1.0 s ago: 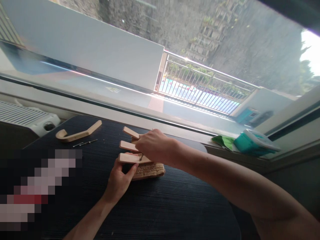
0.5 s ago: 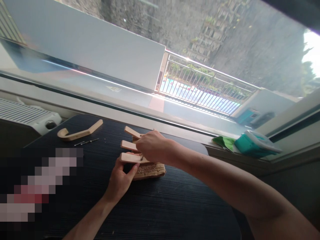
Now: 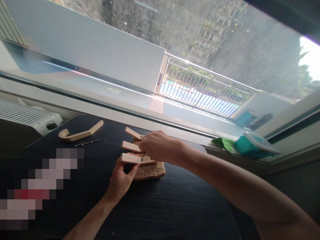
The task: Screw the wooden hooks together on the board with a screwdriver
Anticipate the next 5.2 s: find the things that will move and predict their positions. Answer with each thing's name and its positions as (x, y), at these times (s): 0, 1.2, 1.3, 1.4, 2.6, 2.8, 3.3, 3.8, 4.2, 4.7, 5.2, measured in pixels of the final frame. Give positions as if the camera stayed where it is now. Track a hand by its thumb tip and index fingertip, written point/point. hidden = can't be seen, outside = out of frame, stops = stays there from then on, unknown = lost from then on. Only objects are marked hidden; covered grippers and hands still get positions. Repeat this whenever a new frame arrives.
right hand: (148, 150)/(149, 154) (138, 151)/(140, 154) (138, 153)/(140, 157) (140, 157)/(141, 160) (149, 152)/(148, 153) (147, 150)/(146, 154) (147, 149)/(148, 154) (145, 149)/(148, 154) (146, 152)/(148, 155) (146, 151)/(147, 152) (142, 154)/(144, 158)

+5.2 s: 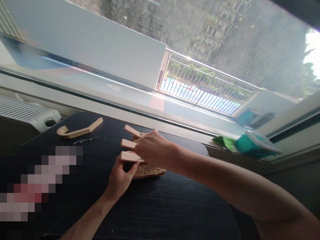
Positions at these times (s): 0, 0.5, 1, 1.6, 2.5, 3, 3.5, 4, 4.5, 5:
right hand: (142, 152)/(144, 156) (145, 150)/(150, 155) (147, 151)/(150, 155) (147, 151)/(149, 155) (148, 150)/(145, 150) (144, 149)/(144, 150) (143, 151)/(145, 155) (147, 149)/(145, 154) (146, 149)/(146, 151) (142, 149)/(143, 152)

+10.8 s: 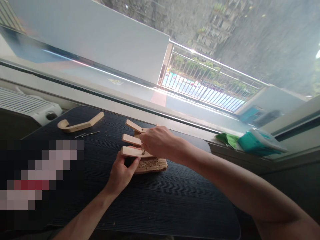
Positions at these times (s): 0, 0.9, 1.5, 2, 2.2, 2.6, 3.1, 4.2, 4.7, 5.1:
right hand: (144, 142)/(147, 145) (148, 143)/(147, 145) (148, 147)/(151, 149) (142, 150)/(144, 153) (143, 147)/(145, 150) (150, 147)/(147, 150) (145, 144)/(147, 146) (149, 144)/(146, 148) (147, 143)/(149, 147) (148, 147)/(147, 152)

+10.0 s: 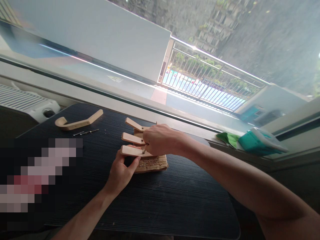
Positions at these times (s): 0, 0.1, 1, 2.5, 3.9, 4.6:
right hand: (146, 148)/(148, 148) (146, 148)/(148, 148) (144, 145)/(148, 149) (145, 148)/(149, 155) (147, 146)/(147, 148) (146, 144)/(148, 145)

